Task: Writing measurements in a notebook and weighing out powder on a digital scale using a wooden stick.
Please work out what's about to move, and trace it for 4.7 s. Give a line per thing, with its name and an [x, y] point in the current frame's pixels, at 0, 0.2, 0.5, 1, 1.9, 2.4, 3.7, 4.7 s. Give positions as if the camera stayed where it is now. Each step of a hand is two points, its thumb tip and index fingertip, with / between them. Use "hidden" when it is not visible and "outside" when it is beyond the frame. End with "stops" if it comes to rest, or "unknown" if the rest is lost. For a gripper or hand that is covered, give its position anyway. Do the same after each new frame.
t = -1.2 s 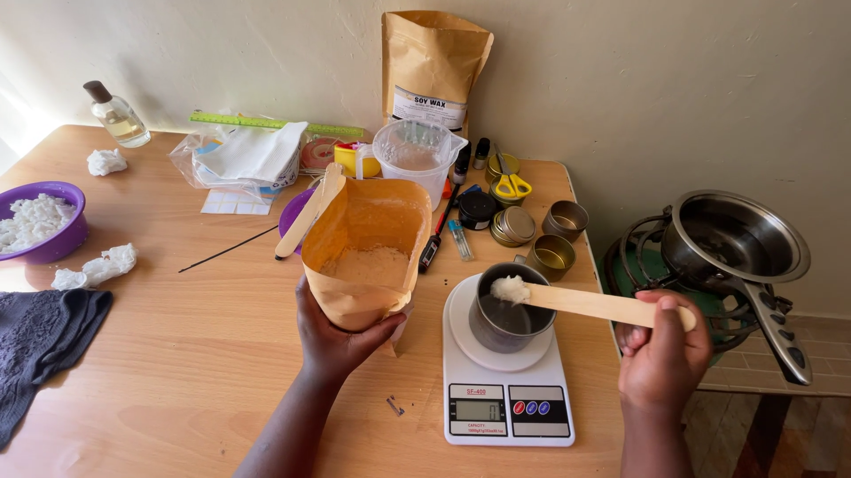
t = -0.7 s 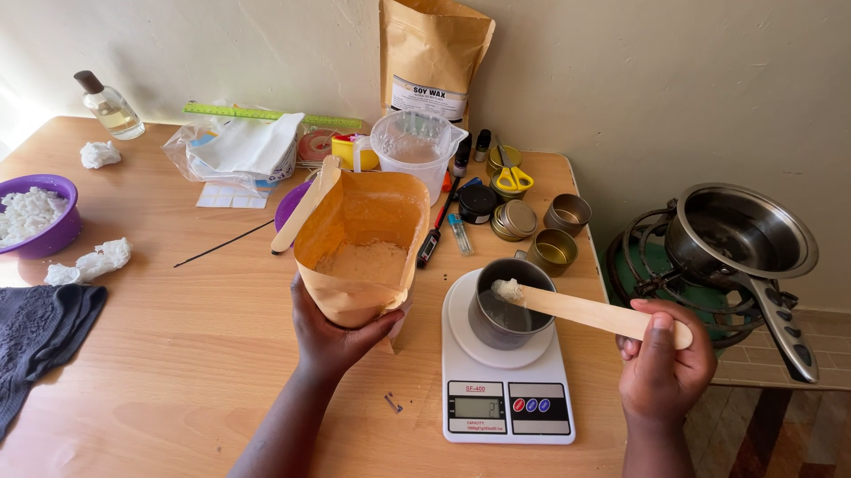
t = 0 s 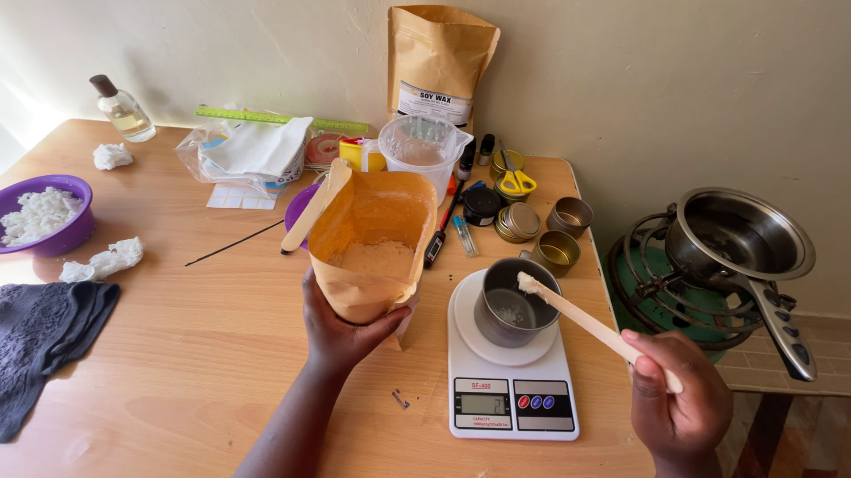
open brown paper pouch: [370, 248] [371, 248] [373, 248] [394, 260] [432, 304] [424, 288] [403, 262] [382, 250]
flat wooden stick: [598, 331] [607, 332] [598, 336] [640, 316] [496, 296] [477, 315] [540, 248] [649, 227]
left hand: [405, 311]/[327, 253] [404, 311]/[325, 254] [404, 311]/[326, 252] [407, 321]/[340, 264] [428, 350]/[380, 287] [423, 336]/[364, 278] [412, 319]/[343, 263] [407, 310]/[329, 259]
right hand: [645, 360]/[632, 336] [654, 378]/[643, 350] [646, 376]/[630, 352] [733, 331]/[704, 322] [527, 291]/[514, 281] [524, 304]/[494, 302] [641, 234]/[615, 239] [756, 239]/[740, 237]

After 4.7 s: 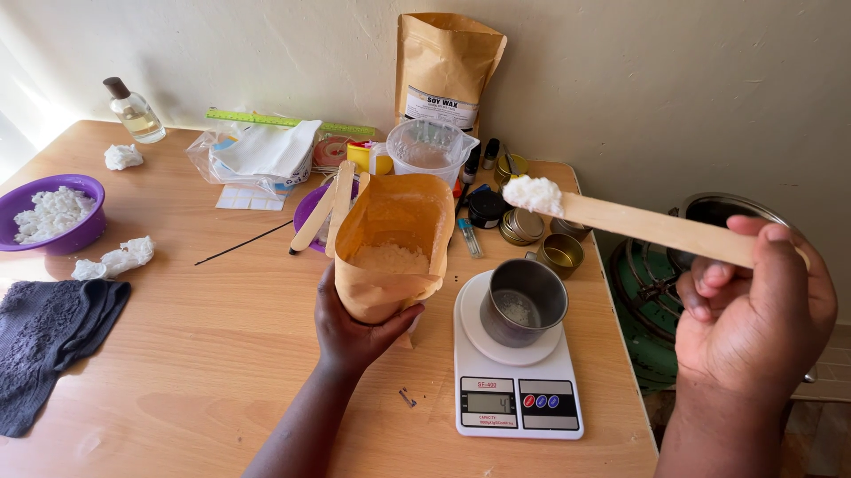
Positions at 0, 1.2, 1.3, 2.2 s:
flat wooden stick: [654, 227] [609, 324] [606, 324] [594, 338]
right hand: [758, 239]/[743, 237] [671, 332]/[648, 322] [664, 338]/[646, 322] [632, 381]/[624, 360]

